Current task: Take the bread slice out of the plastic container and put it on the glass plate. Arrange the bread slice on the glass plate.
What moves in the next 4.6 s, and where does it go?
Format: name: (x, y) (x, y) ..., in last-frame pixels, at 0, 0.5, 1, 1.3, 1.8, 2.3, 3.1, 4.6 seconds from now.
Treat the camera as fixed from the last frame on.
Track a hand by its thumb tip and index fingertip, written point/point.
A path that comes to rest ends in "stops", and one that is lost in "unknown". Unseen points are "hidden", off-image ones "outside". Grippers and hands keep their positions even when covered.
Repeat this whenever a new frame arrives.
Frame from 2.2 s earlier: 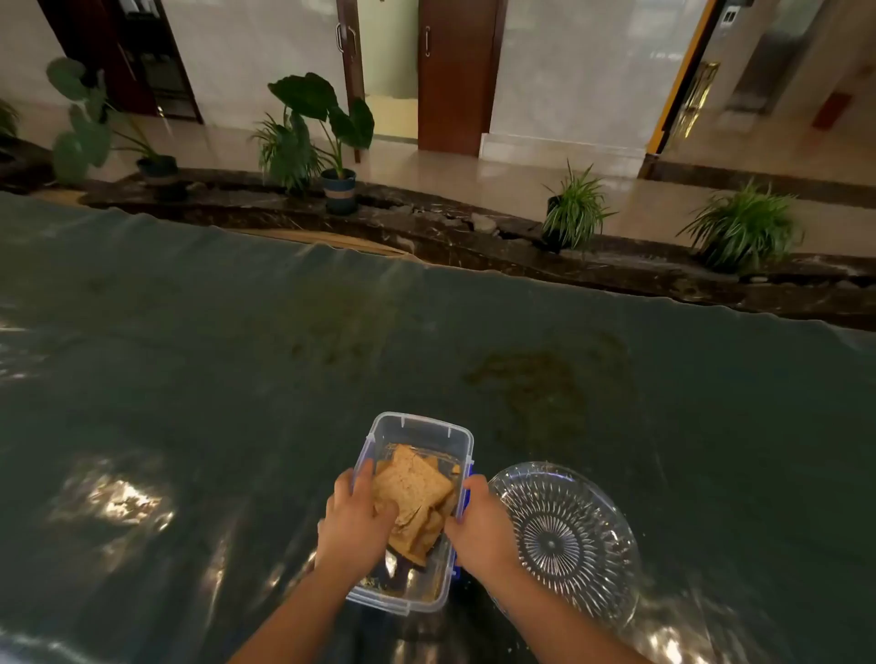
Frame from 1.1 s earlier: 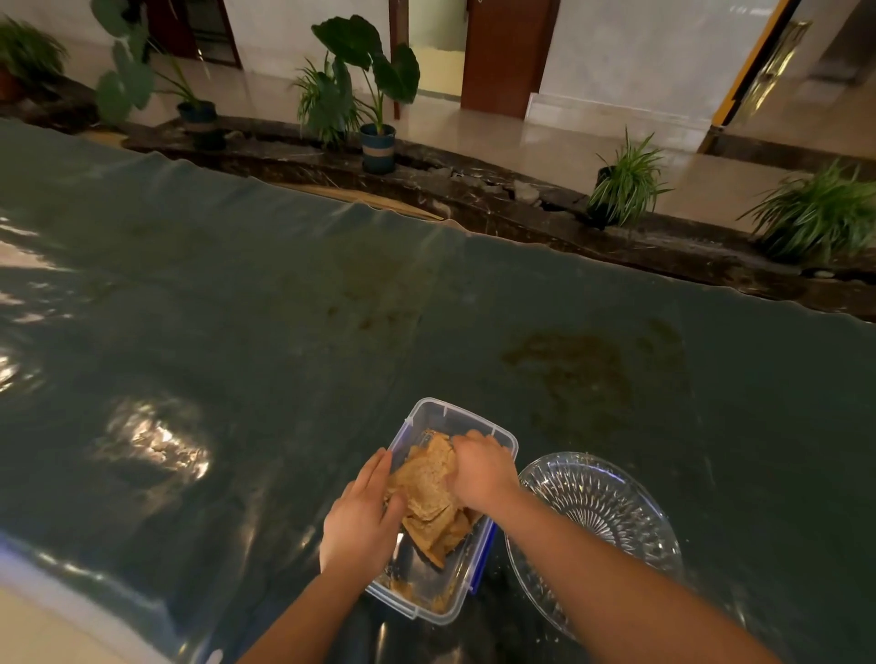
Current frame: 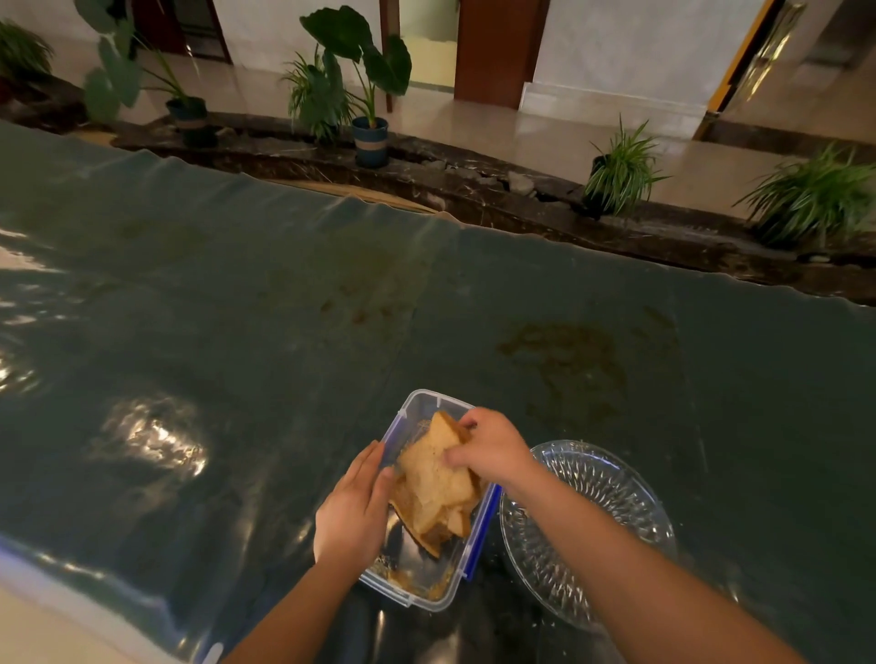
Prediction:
cracked bread slice: (438, 468) (581, 463) (585, 507) (584, 507) (587, 496) stops
square bread slice: hidden (439, 496) (439, 496) (439, 496) (432, 500) (427, 503) (604, 544) (597, 568)
square bread slice: (441, 512) (561, 495) (564, 527) (565, 528) hidden hidden hidden hidden
left hand: (384, 468)/(382, 440) (390, 471)/(385, 442) (393, 472)/(385, 443) (396, 472)/(385, 441) (392, 473)/(386, 442) (392, 472)/(385, 441) (395, 474)/(383, 445) (539, 543)/(554, 520)
right hand: (438, 460)/(453, 438) (590, 467)/(605, 450) (596, 514)/(608, 502) (608, 508)/(612, 491) (438, 469)/(442, 457) (413, 494)/(432, 468) (609, 539)/(625, 520) (630, 515)/(639, 515)

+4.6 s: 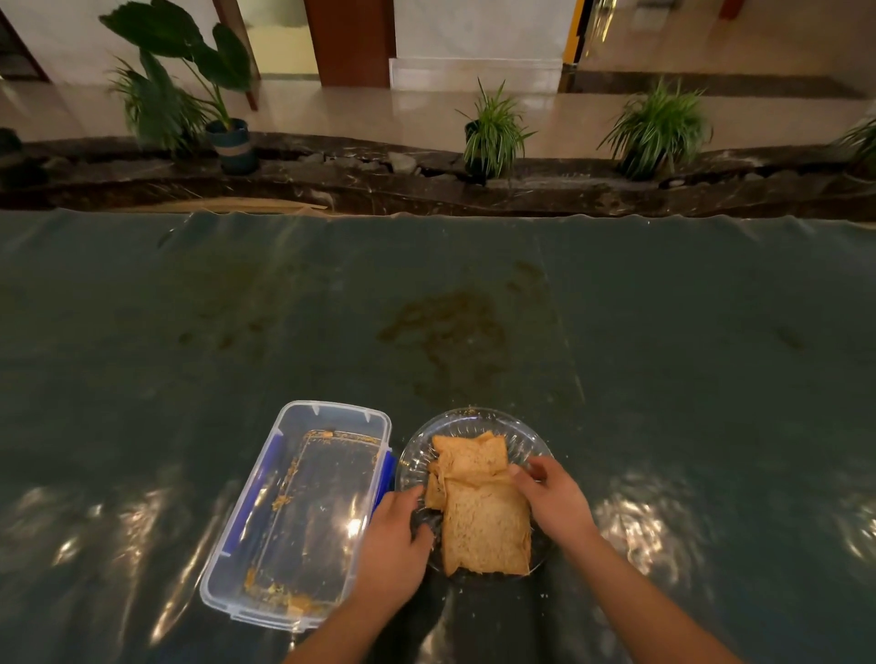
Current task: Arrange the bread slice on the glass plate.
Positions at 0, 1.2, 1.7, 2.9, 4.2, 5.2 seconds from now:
cracked bread slice: (471, 457) (475, 442) (472, 443) (472, 449) (522, 478) (505, 486)
square bread slice: (487, 526) (470, 509) (474, 513) (470, 532) (443, 529) (434, 529)
square bread slice: hidden hidden hidden (441, 461) (441, 461) (473, 425)
left hand: (428, 521)/(438, 494) (443, 447)/(441, 433) (463, 481)/(442, 470) (460, 518)/(443, 485) (430, 492)/(429, 460) (444, 449)/(443, 407)
right hand: (510, 465)/(524, 462) (492, 446)/(504, 444) (493, 445)/(503, 441) (494, 448)/(503, 435) (542, 457)/(548, 448) (509, 437)/(502, 426)

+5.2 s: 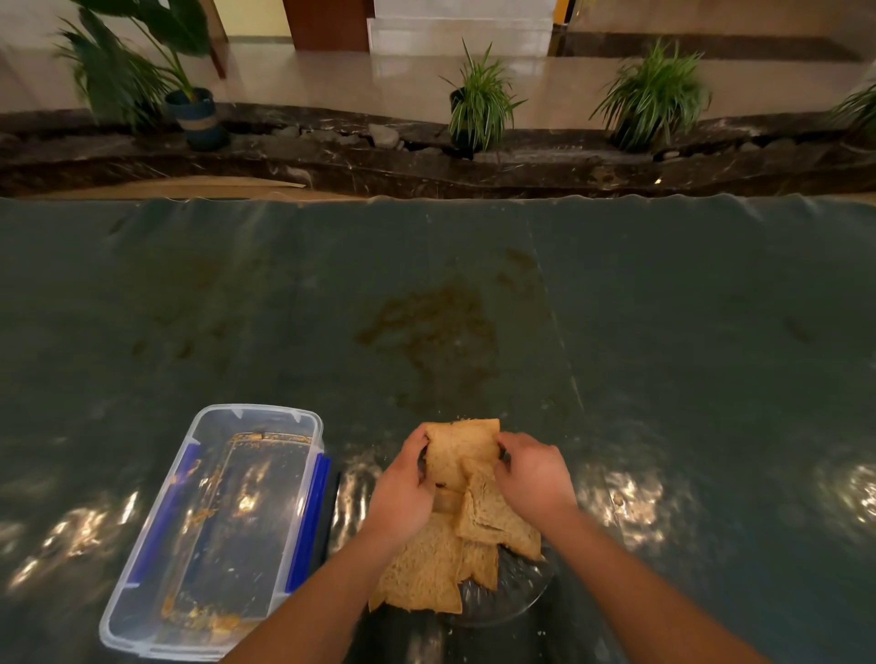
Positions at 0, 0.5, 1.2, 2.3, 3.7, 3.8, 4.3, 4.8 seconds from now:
square bread slice: (420, 565) (420, 565) (436, 581) (416, 530) (425, 516) stops
square bread slice: (475, 560) (475, 560) (475, 560) (475, 560) (475, 560) (475, 560) (475, 560) (466, 594)
left hand: (430, 473)/(427, 425) (427, 495)/(435, 485) (429, 513)/(436, 503) (408, 502)/(415, 480) (434, 494)/(436, 468) (442, 500)/(439, 468) (442, 498)/(437, 460) (420, 567)/(424, 570)
right hand: (501, 457)/(493, 443) (518, 503)/(543, 496) (522, 510)/(534, 474) (531, 511)/(520, 473) (471, 443)/(462, 425) (471, 442)/(470, 432) (487, 443)/(488, 429) (488, 604)/(507, 586)

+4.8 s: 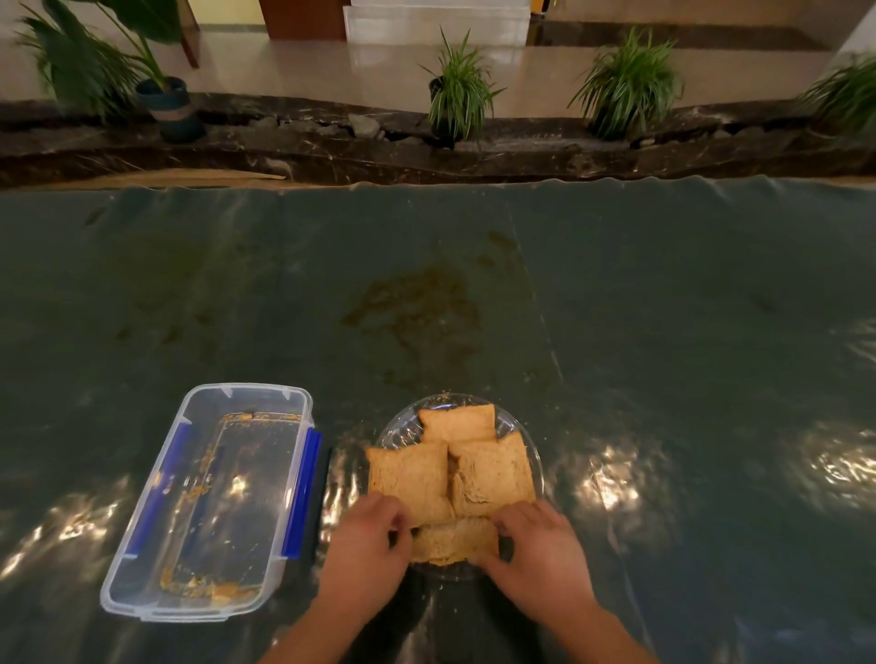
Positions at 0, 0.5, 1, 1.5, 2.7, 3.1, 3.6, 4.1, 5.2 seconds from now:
left hand: (411, 526)/(414, 528) (433, 544)/(433, 544) (398, 508)/(390, 467) (396, 508)/(381, 469) (423, 432)/(426, 410) (425, 434)/(424, 412) (382, 481)/(394, 472) (384, 486)/(389, 458) (373, 512)/(378, 486)
right hand: (475, 557)/(493, 540) (484, 548)/(494, 533) (509, 490)/(522, 457) (513, 494)/(524, 462) (487, 439)/(486, 426) (483, 438)/(482, 419) (511, 525)/(509, 522) (496, 538)/(495, 530) (491, 549)/(490, 532)

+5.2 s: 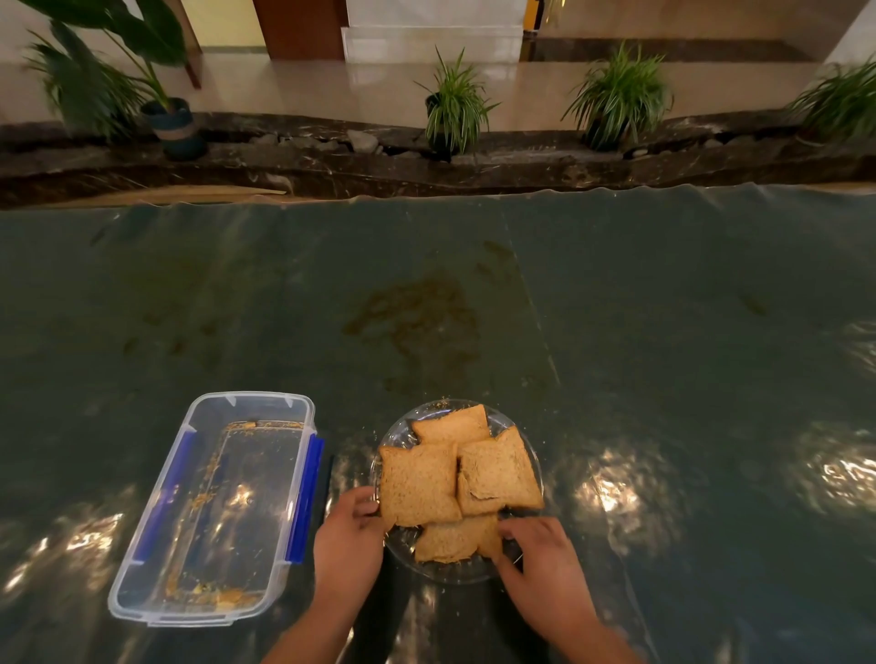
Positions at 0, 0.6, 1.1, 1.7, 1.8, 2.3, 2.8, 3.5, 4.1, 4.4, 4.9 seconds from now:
cracked bread slice: (498, 472) (496, 471) (495, 473) (499, 491) (499, 491) (499, 491) (495, 478) stops
square bread slice: (457, 539) (466, 523) stops
left hand: (375, 516)/(380, 490) (422, 528)/(422, 489) (428, 533)/(435, 498) (469, 544)/(473, 492) (469, 547)/(474, 496) (470, 542)/(473, 489) (431, 537)/(424, 481) (441, 583)/(430, 547) (461, 547)/(457, 499) (464, 551)/(459, 494) (452, 540)/(449, 483)
right hand: (491, 550)/(490, 534) (522, 508)/(525, 480) (521, 498)/(520, 476) (450, 427)/(451, 420) (456, 425)/(458, 425) (451, 419)/(455, 417) (528, 484)/(531, 463) (488, 430)/(482, 419) (468, 421)/(459, 403) (457, 412)/(454, 410) (480, 414)/(477, 407)

